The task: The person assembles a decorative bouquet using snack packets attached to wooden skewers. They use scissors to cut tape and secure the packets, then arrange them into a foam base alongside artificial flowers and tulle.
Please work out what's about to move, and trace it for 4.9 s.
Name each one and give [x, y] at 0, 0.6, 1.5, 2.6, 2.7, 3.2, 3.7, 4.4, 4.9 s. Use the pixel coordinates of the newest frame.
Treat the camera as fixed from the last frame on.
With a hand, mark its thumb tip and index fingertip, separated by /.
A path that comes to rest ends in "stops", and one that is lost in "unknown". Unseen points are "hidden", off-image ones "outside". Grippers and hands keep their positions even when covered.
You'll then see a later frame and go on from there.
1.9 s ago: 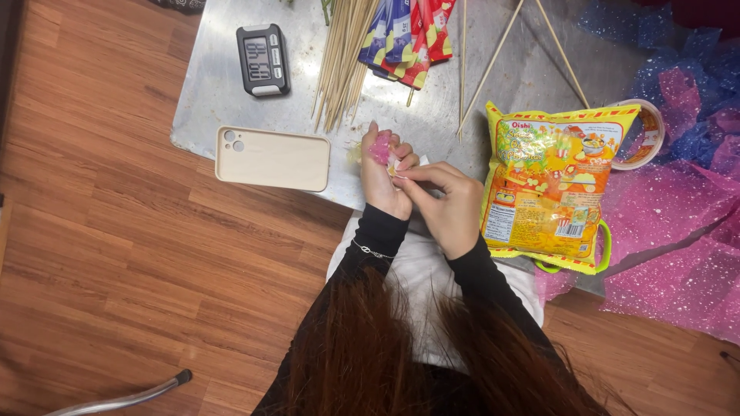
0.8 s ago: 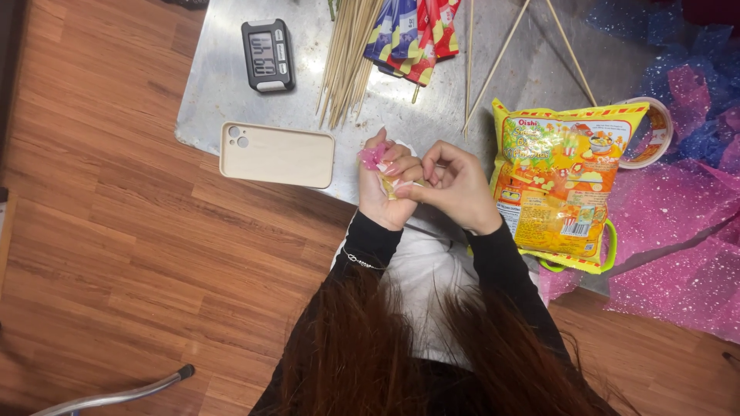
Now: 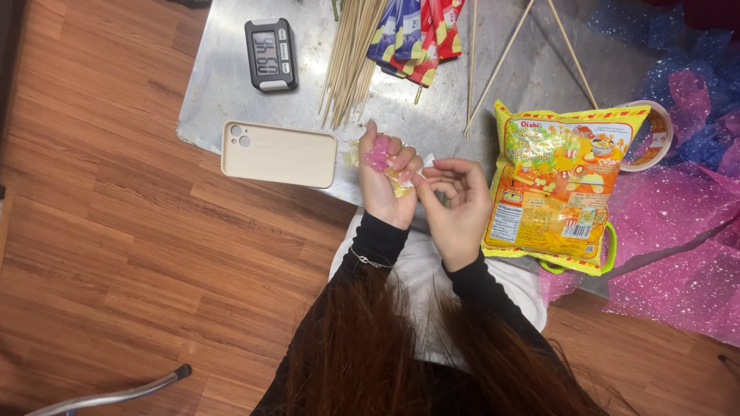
wad of pink tulle and yellow tape scraps: [379, 157] [383, 160] [351, 159] [374, 165] [375, 168] [382, 170] [364, 171] [364, 168] [344, 170]
left hand: [372, 121]/[381, 151] [372, 126]/[386, 150] [347, 128]/[354, 152] [359, 135]/[376, 163] [362, 137]/[378, 165] [358, 152]/[383, 181] [341, 143]/[368, 173] [354, 135]/[365, 176] [329, 138]/[345, 178]
right hand: [415, 176]/[438, 163] [408, 177]/[427, 169] [446, 201]/[457, 184] [373, 205]/[373, 170] [384, 196]/[375, 175] [388, 188]/[384, 183] [375, 208]/[368, 184] [435, 214]/[442, 218] [405, 157]/[406, 160]

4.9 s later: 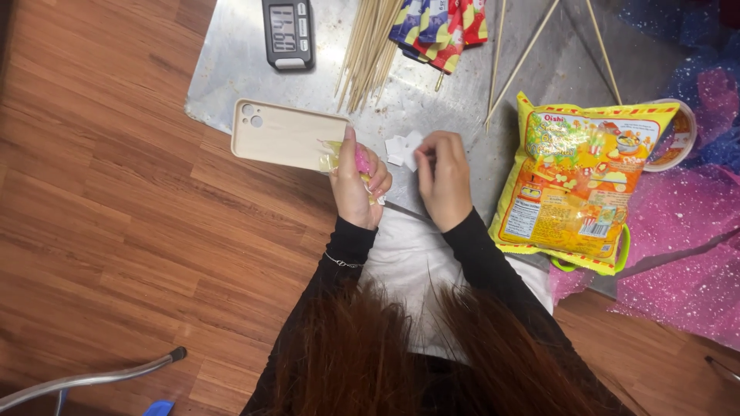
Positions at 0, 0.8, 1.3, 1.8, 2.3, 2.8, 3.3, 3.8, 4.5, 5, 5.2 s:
wad of pink tulle and yellow tape scraps: [361, 161] [358, 166] [355, 168] [358, 169] [358, 170] [371, 172] [368, 171] [364, 168] [369, 169] [390, 153] [395, 153]
white paper scraps: [404, 149] [404, 149] [383, 152] [383, 158] [400, 155] [404, 167] [402, 170] [395, 170] [393, 175] [412, 175] [408, 178]
left hand: [347, 127]/[362, 169] [343, 132]/[358, 167] [339, 135]/[357, 169] [342, 136]/[360, 171] [342, 136]/[359, 172] [385, 148]/[398, 161] [383, 158]/[390, 151] [373, 149]/[386, 148] [374, 147]/[388, 154] [387, 127]/[392, 155] [393, 127]/[395, 159]
right hand: [421, 150]/[423, 153] [417, 155]/[432, 139] [384, 161]/[393, 139] [385, 159]/[391, 153] [414, 146]/[412, 138] [418, 169]/[421, 158] [406, 175]/[412, 145] [393, 177]/[404, 160] [395, 175]/[401, 172] [402, 170]/[410, 161] [403, 168]/[411, 162]

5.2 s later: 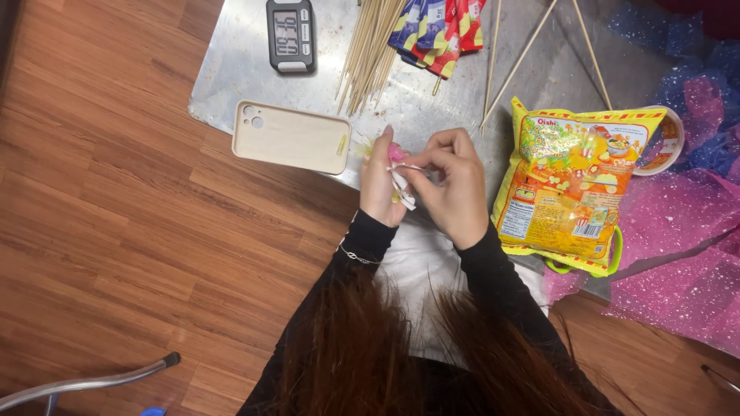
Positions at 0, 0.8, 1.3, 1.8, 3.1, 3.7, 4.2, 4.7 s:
wad of pink tulle and yellow tape scraps: [393, 154] [394, 144] [392, 145] [396, 149] [291, 161] [306, 161] [325, 161] [336, 164]
white paper scraps: [406, 169] [405, 167] [400, 166] [402, 163] [308, 183] [323, 185] [339, 185] [349, 188]
small white and yellow tape scraps: hidden hidden hidden hidden [361, 120] [361, 162] [386, 174] [401, 175]
left hand: [392, 129]/[393, 159] [386, 119]/[398, 147] [383, 118]/[396, 144] [382, 125]/[396, 154] [274, 135]/[292, 166] [289, 132]/[308, 166] [309, 130]/[326, 164] [322, 134]/[338, 168]
right hand: [400, 168]/[408, 162] [407, 169]/[405, 152] [411, 170]/[414, 168] [410, 186]/[404, 181] [365, 133]/[361, 109] [371, 165]/[369, 162] [393, 181]/[390, 177] [403, 178]/[400, 154]

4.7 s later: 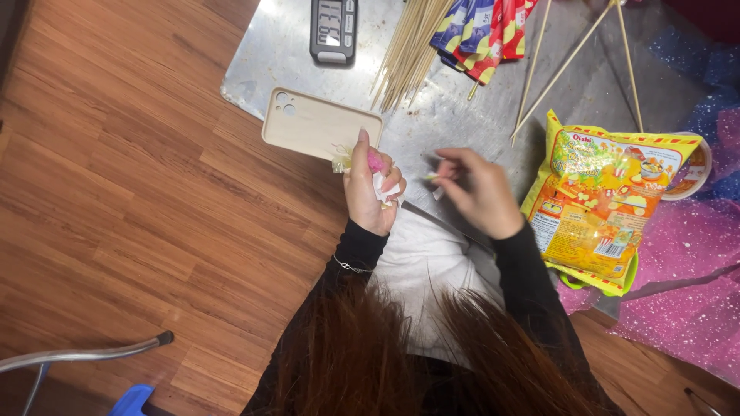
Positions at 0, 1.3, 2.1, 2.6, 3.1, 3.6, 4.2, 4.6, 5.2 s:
wad of pink tulle and yellow tape scraps: [373, 163] [407, 168] [522, 201] [702, 262] hidden hidden hidden hidden outside
white paper scraps: [384, 188] [413, 194] [518, 234] [680, 301] hidden hidden hidden hidden outside
small white and yellow tape scraps: [434, 179] [489, 172] [574, 210] [695, 269] hidden hidden hidden hidden outside
left hand: [363, 131]/[375, 167] [399, 141]/[408, 172] [531, 159]/[521, 207] [735, 216]/[698, 268] unknown
right hand: [435, 183]/[435, 159] [489, 175]/[490, 167] [580, 212]/[579, 214] [695, 277]/[708, 272] unknown

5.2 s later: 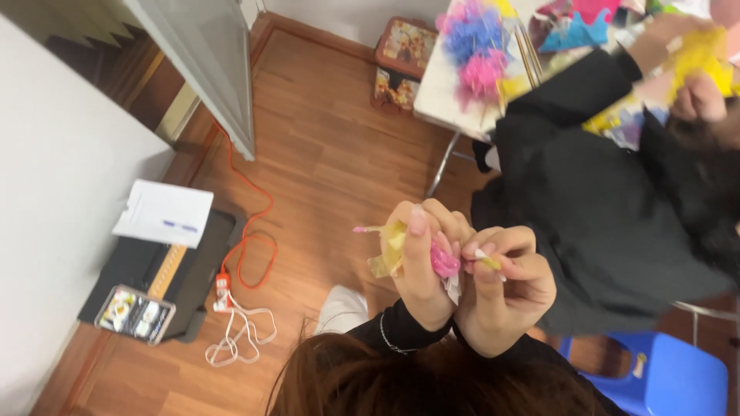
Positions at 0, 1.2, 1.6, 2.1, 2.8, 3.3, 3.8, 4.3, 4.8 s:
wad of pink tulle and yellow tape scraps: [441, 259] outside outside outside outside [400, 19] hidden hidden hidden
white paper scraps: [452, 288] outside outside outside outside [403, 22] hidden hidden hidden
small white and yellow tape scraps: [488, 261] outside outside outside [407, 37] [405, 54] hidden hidden hidden
left hand: [421, 214]/[435, 253] outside outside outside outside [397, 2]/[404, 25] [337, 18]/[346, 39] [342, 26]/[350, 46] [394, 4]/[400, 24]
right hand: [500, 260]/[508, 267] outside outside outside [406, 36]/[406, 41] [405, 52]/[405, 58] [411, 63]/[412, 68] [400, 38]/[407, 46] [406, 25]/[414, 38]

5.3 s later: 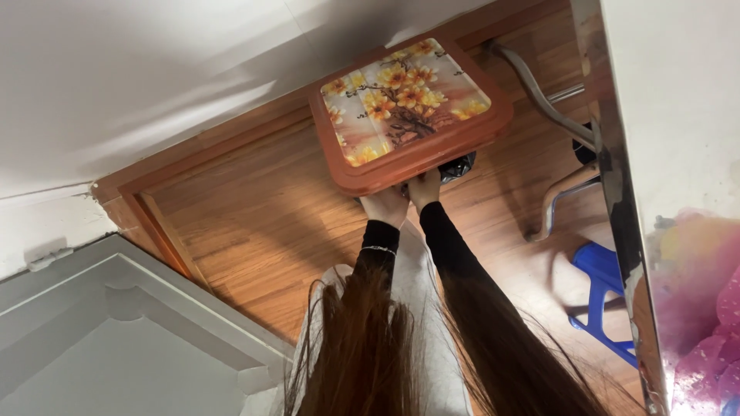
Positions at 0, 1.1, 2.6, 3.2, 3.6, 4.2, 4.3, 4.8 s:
left hand: [352, 171]/[377, 164] [382, 184]/[381, 183] unknown
right hand: [390, 165]/[412, 150] [407, 161]/[417, 153] unknown

